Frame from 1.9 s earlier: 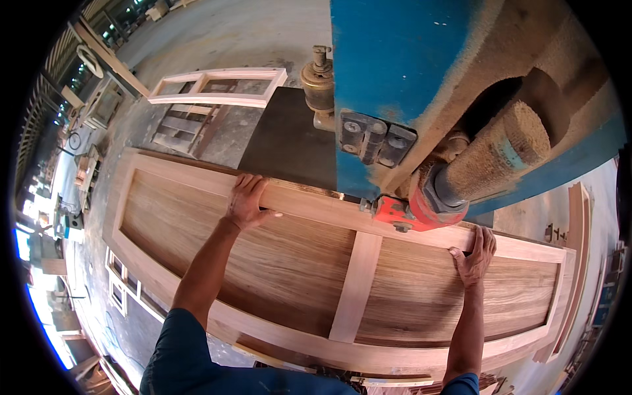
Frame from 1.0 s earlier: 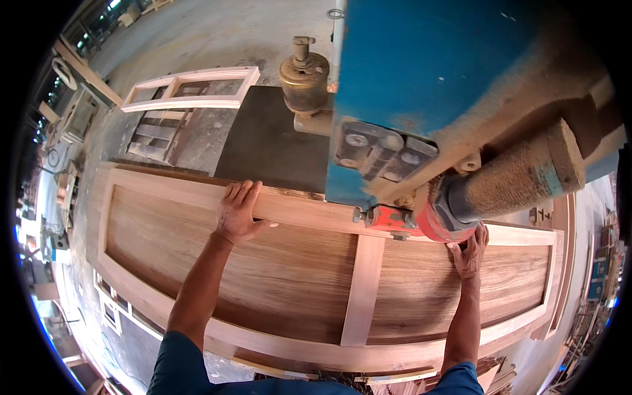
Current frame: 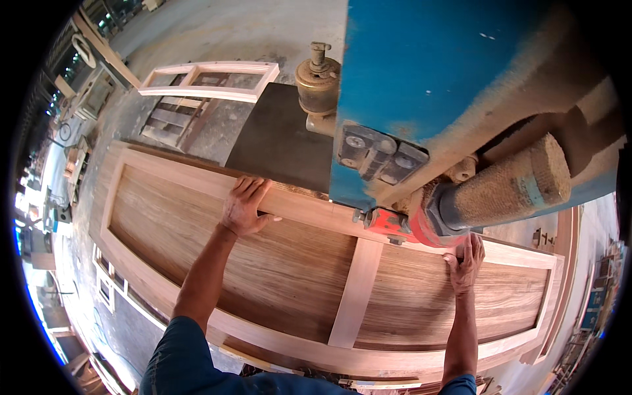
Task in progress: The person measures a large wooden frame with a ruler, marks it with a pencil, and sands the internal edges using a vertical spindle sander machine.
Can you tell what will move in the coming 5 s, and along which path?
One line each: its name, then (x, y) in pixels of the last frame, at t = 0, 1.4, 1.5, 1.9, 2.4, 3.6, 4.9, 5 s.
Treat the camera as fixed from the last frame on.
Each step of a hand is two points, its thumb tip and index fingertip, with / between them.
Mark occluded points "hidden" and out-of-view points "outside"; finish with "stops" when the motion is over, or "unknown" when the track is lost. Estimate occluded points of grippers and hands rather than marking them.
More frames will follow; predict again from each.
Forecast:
large wooden panelled door frame: (357, 290) (348, 289) (348, 289) (346, 289) (342, 289) (355, 289) (349, 289) (349, 289)
left hand: (281, 219)/(268, 179) (264, 215)/(249, 180) (263, 213)/(249, 181) (257, 210)/(247, 183) (246, 214)/(239, 189) (272, 215)/(255, 178) (265, 215)/(249, 174) (265, 214)/(250, 174)

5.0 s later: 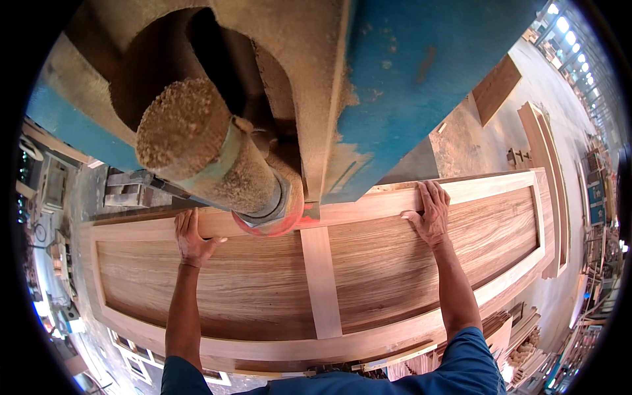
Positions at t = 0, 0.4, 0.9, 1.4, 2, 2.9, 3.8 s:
left hand: (223, 238)/(196, 208) (223, 239)/(196, 209) (228, 237)/(199, 209) (227, 238)/(199, 208) (261, 236)/(248, 198) (268, 232)/(262, 195) (269, 233)/(256, 190)
right hand: (400, 216)/(422, 182) (399, 215)/(422, 183) (403, 215)/(425, 182) (402, 215)/(424, 183) (366, 222)/(385, 180) (365, 221)/(383, 178) (366, 215)/(384, 173)

